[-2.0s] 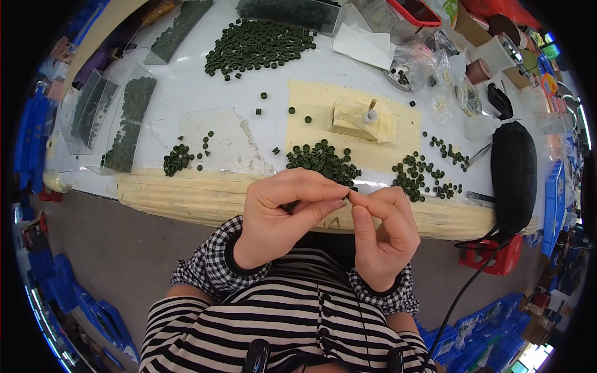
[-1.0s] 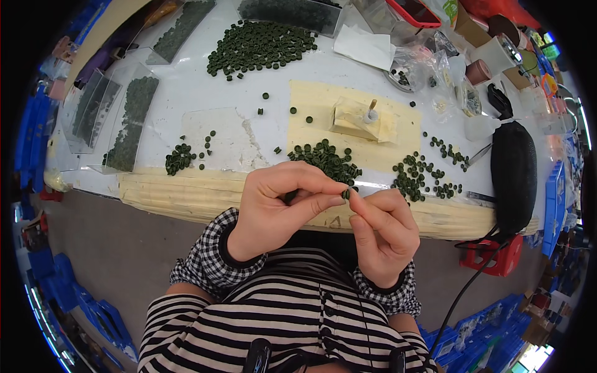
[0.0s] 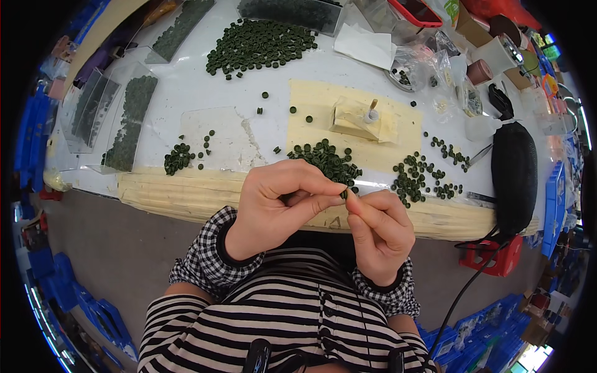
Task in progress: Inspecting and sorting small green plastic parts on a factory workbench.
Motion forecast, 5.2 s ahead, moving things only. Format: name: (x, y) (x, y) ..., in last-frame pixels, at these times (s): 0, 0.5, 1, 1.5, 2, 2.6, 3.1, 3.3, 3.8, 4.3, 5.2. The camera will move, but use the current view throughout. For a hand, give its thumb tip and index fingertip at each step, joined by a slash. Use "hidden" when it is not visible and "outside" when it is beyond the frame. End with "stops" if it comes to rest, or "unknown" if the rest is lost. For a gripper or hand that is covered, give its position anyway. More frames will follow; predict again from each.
small green plastic cap: hidden hidden hidden hidden hidden (359, 207) (347, 207) (345, 208) (347, 202) (348, 204) (346, 199)
handful of small green plastic parts: (271, 181) (258, 161) (260, 167) (259, 196) (280, 199) (304, 203) (300, 207) (299, 208) hidden hidden hidden
left hand: (331, 203)/(336, 191) (292, 152)/(297, 137) (252, 153)/(267, 120) (270, 154)/(298, 140) (321, 192)/(344, 186) (333, 214)/(341, 200) (334, 214)/(341, 200) (334, 212)/(341, 201) (340, 213)/(345, 192) (337, 211)/(349, 192) (333, 206)/(340, 187)
right hand: (345, 215)/(349, 194) (397, 179)/(402, 166) (390, 184)/(395, 172) (388, 184)/(396, 182) (380, 202)/(388, 192) (354, 218)/(362, 206) (345, 216)/(352, 207) (345, 215)/(351, 206) (346, 218)/(352, 205) (348, 218)/(354, 202) (346, 220)/(349, 201)

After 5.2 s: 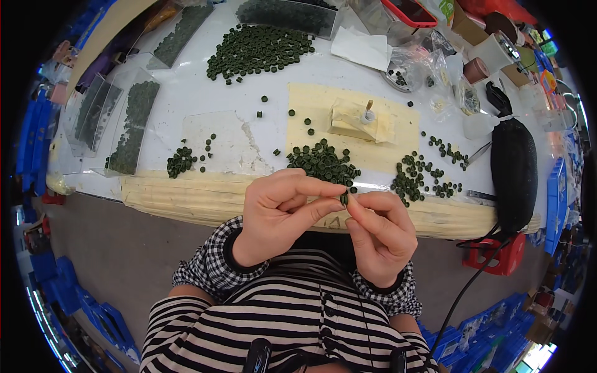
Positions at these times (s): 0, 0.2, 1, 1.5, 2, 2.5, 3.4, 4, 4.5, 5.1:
small green plastic cap: hidden hidden hidden (383, 170) hidden hidden (362, 202) (347, 204) (338, 197) (340, 196)
handful of small green plastic parts: hidden hidden hidden (257, 164) (272, 183) (308, 215) hidden hidden hidden hidden
left hand: (332, 206)/(339, 187) (333, 208)/(338, 190) (317, 181)/(324, 163) (248, 141)/(262, 128) (262, 153)/(289, 150) (320, 188)/(344, 178) (329, 210)/(344, 192) (332, 214)/(342, 190) (330, 208)/(337, 184) (326, 201)/(336, 185)
right hand: (345, 220)/(347, 200) (345, 220)/(348, 201) (374, 193)/(381, 176) (390, 180)/(394, 171) (385, 180)/(390, 174) (384, 194)/(389, 185) (364, 210)/(362, 199) (349, 211)/(355, 201) (346, 215)/(345, 200) (347, 217)/(345, 195)

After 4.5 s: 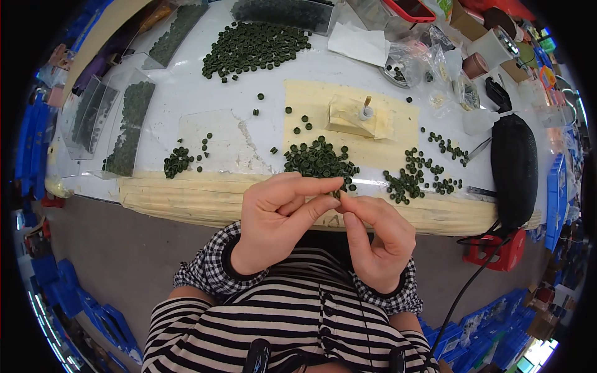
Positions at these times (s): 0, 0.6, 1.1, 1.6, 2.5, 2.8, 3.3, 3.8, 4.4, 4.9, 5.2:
small green plastic cap: hidden hidden hidden hidden hidden hidden hidden (376, 199) (368, 204) (346, 210) (340, 208)
handful of small green plastic parts: hidden hidden hidden hidden hidden (277, 178) (318, 235) (315, 208) (306, 203) (306, 207) hidden
left hand: (329, 207)/(336, 182) (325, 200)/(335, 183) (329, 199)/(338, 182) (327, 196)/(339, 181) (275, 144)/(290, 137) (268, 149)/(288, 149) (332, 203)/(355, 211) (332, 207)/(351, 199) (324, 204)/(344, 198) (326, 205)/(344, 207) (326, 192)/(340, 207)
right hand: (345, 214)/(344, 198) (346, 215)/(344, 194) (347, 211)/(346, 191) (348, 212)/(344, 190) (389, 179)/(395, 172) (385, 181)/(391, 177) (388, 185)/(395, 183) (367, 205)/(375, 186) (368, 212)/(369, 200) (350, 214)/(357, 204) (346, 216)/(346, 204)

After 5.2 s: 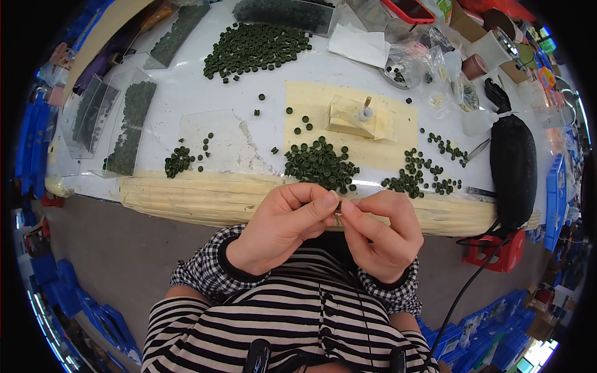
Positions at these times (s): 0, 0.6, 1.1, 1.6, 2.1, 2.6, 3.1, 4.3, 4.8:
small green plastic cap: hidden hidden hidden hidden hidden (385, 182) hidden (371, 204) (356, 207)
left hand: (325, 192)/(340, 206) (334, 212)/(341, 198) (332, 216)/(339, 201) (335, 212)/(343, 200) (334, 212)/(339, 199) (313, 179)/(320, 166) (245, 146)/(268, 132) (323, 204)/(343, 196) (332, 209)/(344, 199)
right hand: (346, 215)/(345, 204) (347, 217)/(352, 203) (341, 225)/(345, 209) (343, 225)/(347, 208) (342, 220)/(346, 206) (391, 193)/(399, 183) (385, 189)/(389, 184) (369, 212)/(371, 201) (353, 215)/(361, 206)

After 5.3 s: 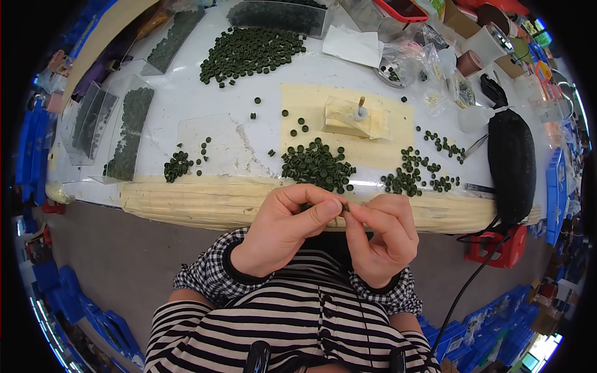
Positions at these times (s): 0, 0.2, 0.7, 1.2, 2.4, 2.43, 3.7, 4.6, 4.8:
left hand: (329, 204)/(342, 204) (326, 201)/(338, 203) (335, 209)/(341, 190) (334, 211)/(341, 196) (305, 170)/(304, 138) (305, 170)/(304, 138) (273, 171)/(295, 145) (323, 208)/(333, 194) (330, 212)/(329, 199)
right hand: (347, 214)/(355, 207) (345, 215)/(347, 203) (343, 216)/(348, 199) (345, 221)/(347, 205) (529, 341)/(568, 291) unknown

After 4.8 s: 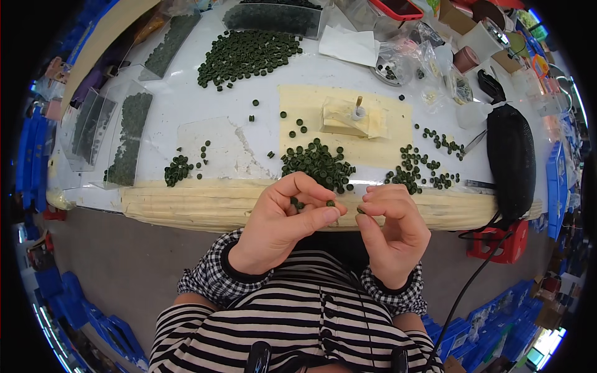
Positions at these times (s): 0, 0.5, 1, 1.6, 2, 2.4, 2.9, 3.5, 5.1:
small green plastic cap: (361, 211) (345, 209) (366, 218) (365, 221) (367, 204) (354, 201) (349, 202) (349, 203) hidden
small green plastic insert: (330, 203) (337, 202) (346, 201) (346, 203) (346, 202) (349, 203) hidden hidden hidden
handful of small green plastic parts: (297, 203) (295, 216) (302, 203) (302, 208) (301, 208) (302, 215) (300, 215) hidden hidden
left hand: (331, 212)/(329, 198) (334, 212)/(340, 190) (340, 205)/(345, 191) (341, 210)/(351, 195) (339, 205)/(351, 192) (340, 212)/(348, 191) (340, 211)/(348, 191) (335, 204)/(344, 193) (298, 169)/(298, 158)
right hand: (355, 216)/(364, 207) (346, 213)/(355, 208) (359, 215)/(369, 213) (360, 217)/(369, 215) (362, 206)/(373, 204) (351, 209)/(358, 201) (349, 213)/(354, 204) (345, 222)/(350, 208) unknown

